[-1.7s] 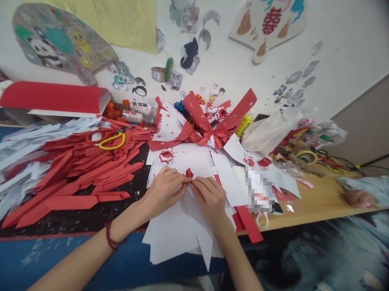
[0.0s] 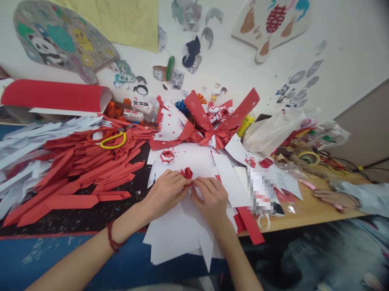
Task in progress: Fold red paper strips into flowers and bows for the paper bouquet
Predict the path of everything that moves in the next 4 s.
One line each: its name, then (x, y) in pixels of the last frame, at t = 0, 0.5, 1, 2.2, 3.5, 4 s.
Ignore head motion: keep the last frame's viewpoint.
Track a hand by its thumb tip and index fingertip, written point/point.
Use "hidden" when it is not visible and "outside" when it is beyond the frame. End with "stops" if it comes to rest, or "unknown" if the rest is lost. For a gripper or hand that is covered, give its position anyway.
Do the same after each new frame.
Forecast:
left hand: (187, 186)/(192, 183) (183, 185)/(187, 185) (176, 185)/(181, 190) (185, 184)/(187, 188) (187, 180)/(184, 185) (181, 181)/(186, 177)
right hand: (195, 187)/(192, 183) (193, 188)/(188, 187) (191, 189)/(185, 188) (194, 188)/(190, 187) (191, 193)/(191, 201) (199, 186)/(197, 190)

